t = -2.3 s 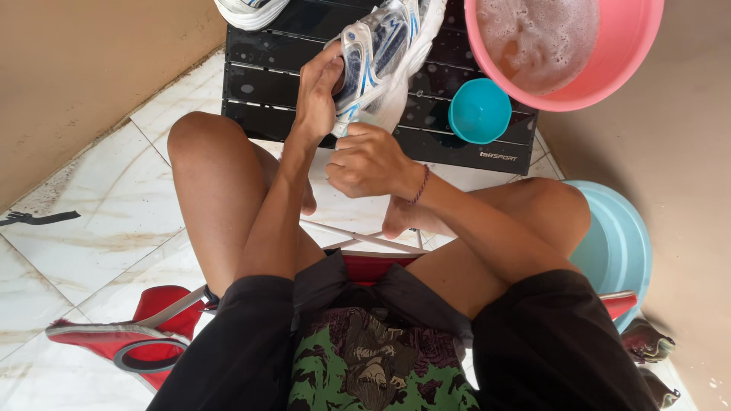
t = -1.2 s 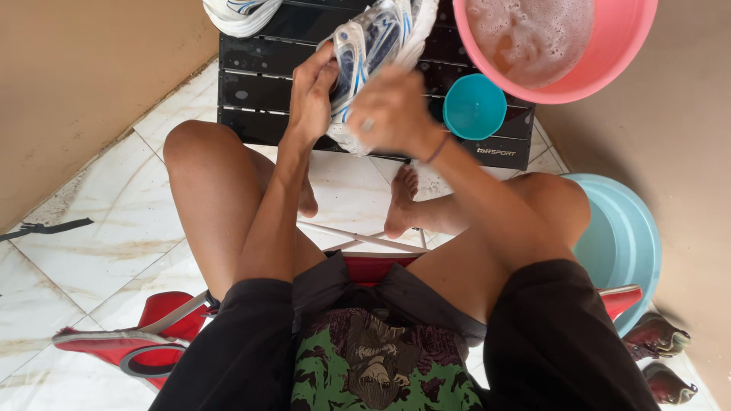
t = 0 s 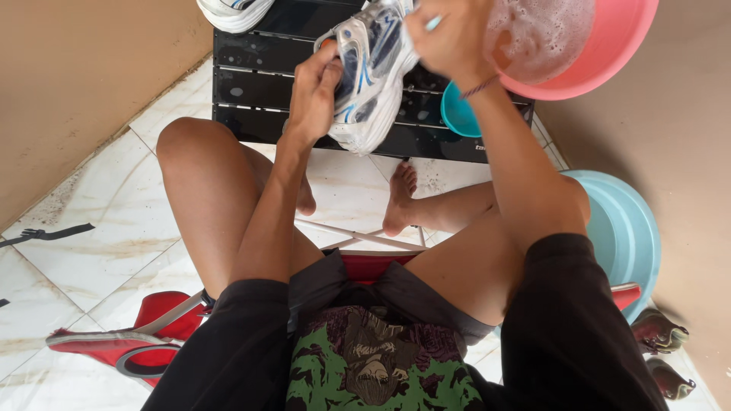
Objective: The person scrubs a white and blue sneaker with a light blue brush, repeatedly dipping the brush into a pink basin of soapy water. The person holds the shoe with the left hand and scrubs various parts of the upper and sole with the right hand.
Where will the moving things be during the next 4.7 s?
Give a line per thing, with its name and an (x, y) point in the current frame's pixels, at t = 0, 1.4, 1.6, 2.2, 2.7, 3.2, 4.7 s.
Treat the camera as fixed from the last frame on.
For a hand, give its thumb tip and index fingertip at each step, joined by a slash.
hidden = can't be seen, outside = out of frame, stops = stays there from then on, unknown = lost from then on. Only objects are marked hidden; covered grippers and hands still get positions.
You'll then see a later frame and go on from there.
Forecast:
white and blue sneaker: (375, 69) (367, 65) (357, 56) (363, 67) (363, 70) stops
light blue scrub brush: (429, 25) (403, 65) (353, 144) (445, 31) (440, 33) (420, 63) (442, 36)
left hand: (336, 63)/(354, 68) (323, 66)/(344, 54) (298, 62)/(305, 69) (335, 42)/(300, 55) (335, 48)/(302, 57) (338, 51)/(304, 60) (342, 53)/(307, 64)
right hand: (419, 10)/(426, 34) (394, 57)/(378, 74) (343, 136)/(362, 148) (449, 20)/(472, 34) (436, 21)/(460, 36) (415, 53)/(419, 72) (441, 22)/(460, 45)

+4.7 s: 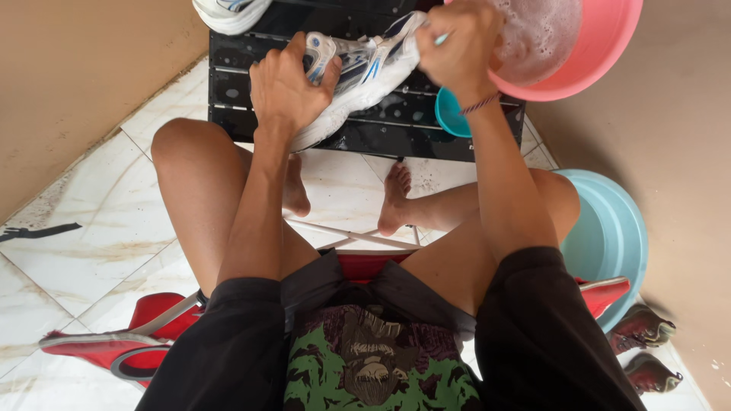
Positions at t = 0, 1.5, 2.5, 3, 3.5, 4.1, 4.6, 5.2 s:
white and blue sneaker: (362, 75) (355, 88) (352, 97) (347, 99) (348, 98) (346, 101) (348, 105) (374, 76)
light blue scrub brush: (434, 41) (422, 39) (387, 64) (356, 81) (344, 69) (366, 65) (368, 77) (315, 103)
left hand: (336, 56)/(301, 68) (317, 55)/(312, 72) (321, 65)/(314, 78) (323, 69)/(317, 82) (317, 71)/(319, 75) (315, 76)/(317, 79) (333, 98)/(322, 90) (321, 122)/(306, 113)
right hand: (433, 27)/(452, 50) (425, 29)/(432, 47) (375, 56)/(402, 71) (346, 73)/(369, 90) (334, 53)/(361, 74) (361, 54)/(384, 74) (360, 62)/(382, 84) (312, 103)/(326, 125)

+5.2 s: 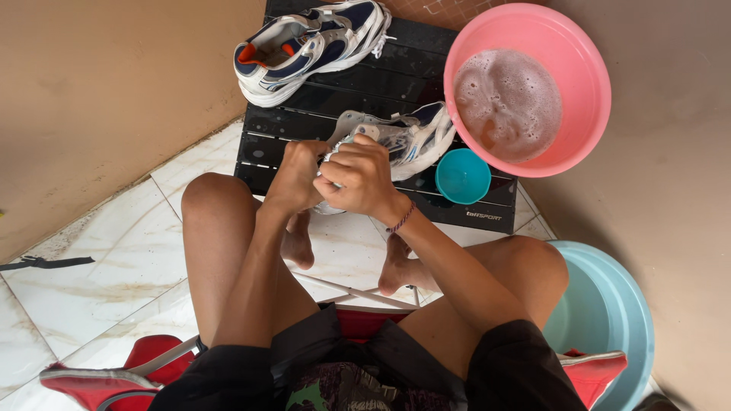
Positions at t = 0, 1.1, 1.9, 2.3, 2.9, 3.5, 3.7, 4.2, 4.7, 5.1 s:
white and blue sneaker: (386, 146) (368, 141) (372, 141) (372, 145) (384, 128) (380, 116) (386, 114) (383, 120) (379, 109) (380, 114)
light blue scrub brush: (333, 166) (382, 154) (394, 135) (394, 125) (362, 157) (498, 103) (483, 104) (497, 102) (352, 148) (357, 149)
left hand: (336, 181)/(323, 173) (360, 181)/(344, 160) (367, 177)/(351, 154) (370, 180)/(350, 157) (352, 177)/(346, 174) (376, 154)/(354, 134) (378, 153)/(359, 134) (338, 176)/(351, 141) (330, 165)/(342, 148) (334, 174)/(342, 147)
right hand: (331, 165)/(341, 185) (375, 136)/(384, 154) (392, 118)/(408, 141) (396, 111)/(410, 131) (362, 143)/(381, 160) (490, 104)/(509, 92) (474, 108)/(487, 99) (501, 84)/(509, 85) (349, 148)/(354, 142) (355, 147)/(356, 145)

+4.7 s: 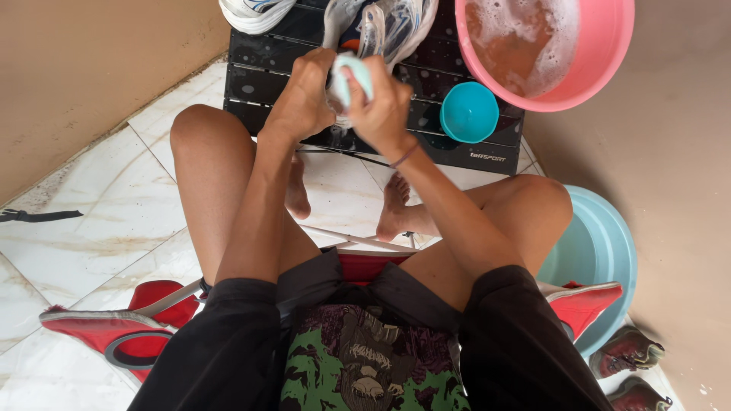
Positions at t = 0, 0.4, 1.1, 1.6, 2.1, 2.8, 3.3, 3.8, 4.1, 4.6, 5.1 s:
white and blue sneaker: (379, 34) (380, 41) (369, 57) (372, 46) (376, 46) (373, 55) (368, 47) (371, 46) (370, 49) (364, 55) (360, 59)
light blue scrub brush: (352, 78) (357, 79) (396, 52) (377, 71) (377, 84) (397, 73) (378, 95) (360, 127) (355, 132) (356, 123) (365, 114)
left hand: (326, 102)/(340, 81) (331, 112)/(339, 79) (350, 128)/(337, 96) (339, 128)/(341, 89) (329, 131)/(339, 92) (349, 128)/(341, 86) (344, 108)/(348, 82) (344, 64)/(331, 93) (343, 67)/(334, 95) (336, 64)/(323, 93) (328, 66)/(316, 93)
right hand: (349, 77)/(353, 72) (355, 75)/(355, 75) (388, 40)/(385, 44) (368, 63)/(368, 67) (362, 75)/(363, 79) (396, 51)/(400, 63) (361, 83)/(371, 97) (348, 125)/(361, 143) (341, 129)/(353, 148) (342, 136)/(366, 157) (352, 129)/(370, 153)

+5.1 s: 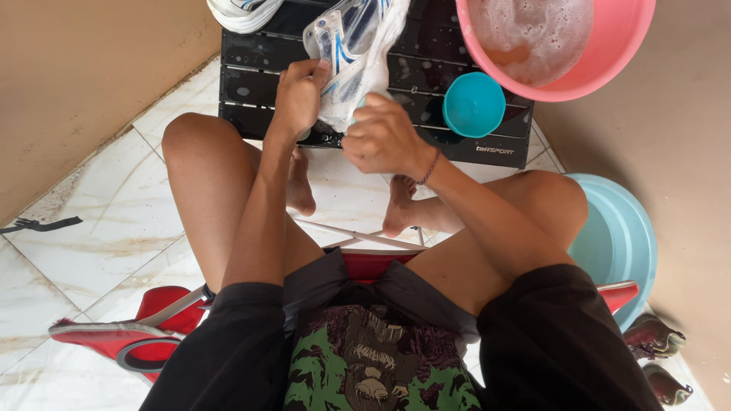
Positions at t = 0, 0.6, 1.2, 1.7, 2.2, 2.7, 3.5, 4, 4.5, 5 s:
white and blue sneaker: (358, 51) (358, 51) (358, 64) (360, 57) (362, 54) (342, 51) (350, 57) stops
light blue scrub brush: (363, 111) (359, 115) (387, 82) (347, 123) (420, 45) (456, 23) (436, 25) (438, 13) (420, 36) (405, 54)
left hand: (324, 60)/(313, 89) (327, 61)/(323, 92) (336, 57)/(313, 106) (327, 57)/(300, 99) (330, 9)/(305, 36) (329, 17)/(305, 10) (337, 21)/(313, 36) (343, 28)/(320, 24) (341, 28)/(322, 25) (339, 32)/(319, 30)
right hand: (351, 127)/(370, 152) (350, 117)/(363, 145) (380, 72)/(390, 91) (338, 129)/(354, 152) (413, 29)/(433, 49) (461, 7)/(485, 24) (434, 10)/(448, 32) (429, 1)/(443, 28) unknown

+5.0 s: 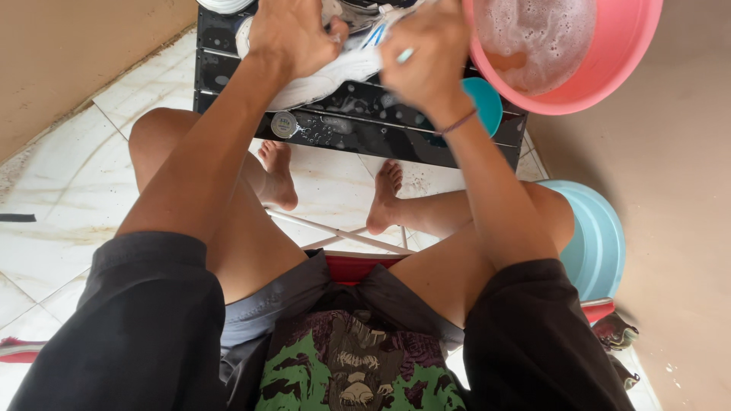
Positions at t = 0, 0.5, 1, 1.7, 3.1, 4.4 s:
white and blue sneaker: (346, 55) (346, 53) (336, 38) (318, 59) (310, 73) (320, 87)
light blue scrub brush: (404, 55) (370, 84) (513, 31) (506, 17) (401, 75) (387, 59)
left hand: (332, 21)/(311, 16) (336, 21)/(310, 18) (377, 35)/outside (339, 117)/(368, 41) (344, 123)/(360, 67) (349, 139)/(330, 57)
right hand: (399, 39)/(412, 63) (365, 73)/(377, 101) (506, 14)/(528, 22) outside (393, 73)/(409, 87) (375, 33)/(400, 45)

